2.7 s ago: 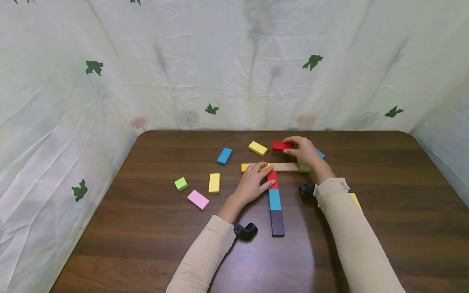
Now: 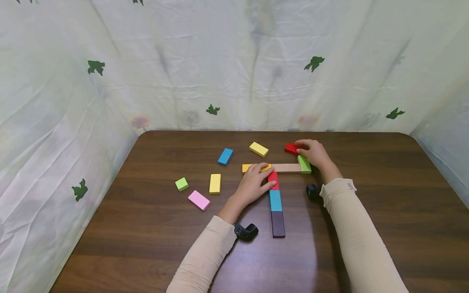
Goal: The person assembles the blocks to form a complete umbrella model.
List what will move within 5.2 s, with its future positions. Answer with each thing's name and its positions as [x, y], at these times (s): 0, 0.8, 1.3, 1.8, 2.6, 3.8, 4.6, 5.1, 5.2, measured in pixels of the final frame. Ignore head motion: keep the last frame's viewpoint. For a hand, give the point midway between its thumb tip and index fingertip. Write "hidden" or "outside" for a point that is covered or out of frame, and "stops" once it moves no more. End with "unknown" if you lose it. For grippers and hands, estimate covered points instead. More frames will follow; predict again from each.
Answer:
blue rectangular block: [320, 152] [320, 152] [320, 152] [319, 153] [319, 151] [294, 137] [279, 139] [277, 141] [277, 141]
right hand: [289, 146] [303, 142] [311, 146] [310, 150] [312, 151] [288, 139] [275, 139] stops

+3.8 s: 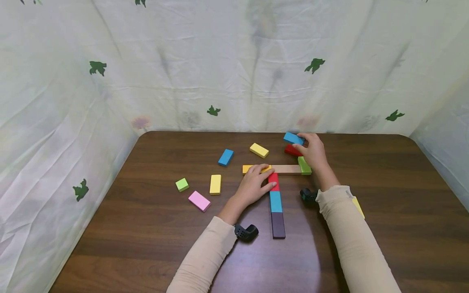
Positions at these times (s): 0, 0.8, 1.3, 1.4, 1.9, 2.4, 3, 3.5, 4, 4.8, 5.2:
blue rectangular block: [294, 138] [280, 140] [277, 142] [277, 142] [276, 145] stops
right hand: [289, 140] [275, 140] [272, 142] [272, 142] [272, 144] [271, 146] [274, 140] [280, 141] [285, 153] [285, 157] [285, 157]

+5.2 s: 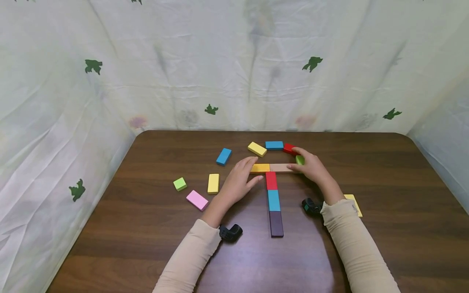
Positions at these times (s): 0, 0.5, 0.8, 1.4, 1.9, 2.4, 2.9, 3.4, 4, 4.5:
yellow rectangular block: [213, 183] [213, 183] [213, 183] [214, 183] [217, 180] [228, 172] [234, 166] stops
left hand: [253, 167] [230, 167] [219, 171] [211, 182] [215, 179] [225, 171] [231, 164] stops

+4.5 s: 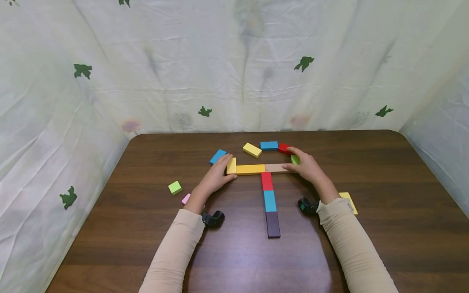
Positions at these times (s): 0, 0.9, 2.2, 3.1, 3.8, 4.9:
yellow rectangular block: [252, 150] [252, 150] [253, 148] [243, 146] [241, 148] [238, 151]
left hand: [228, 165] [238, 150] [242, 148] [232, 148] [231, 147] [228, 151]

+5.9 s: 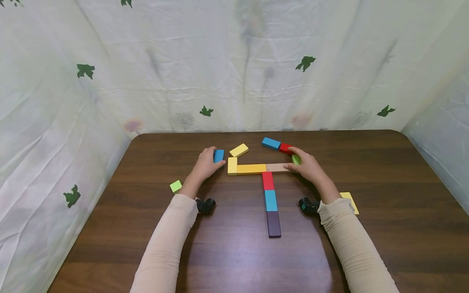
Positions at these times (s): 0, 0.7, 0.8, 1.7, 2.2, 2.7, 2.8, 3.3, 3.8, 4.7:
blue rectangular block: [218, 155] [219, 151] [220, 148] [248, 139] [251, 139] [255, 140] [255, 140] [255, 141] [253, 143] [252, 144]
left hand: [214, 154] [211, 152] [213, 149] [238, 141] [241, 141] [246, 142] [246, 141] [246, 141] [244, 143] [239, 146]
right hand: [279, 155] [279, 155] [279, 154] [270, 143] stops

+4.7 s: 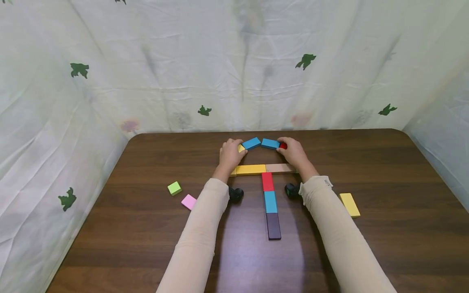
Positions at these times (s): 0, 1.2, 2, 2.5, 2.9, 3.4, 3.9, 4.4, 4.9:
left hand: [238, 146] [226, 146] [225, 165] [223, 163] [204, 172] [185, 195] [187, 203] stops
right hand: [269, 145] [279, 140] [286, 158] [288, 155] [308, 158] [335, 183] [341, 201] [339, 204] [332, 202]

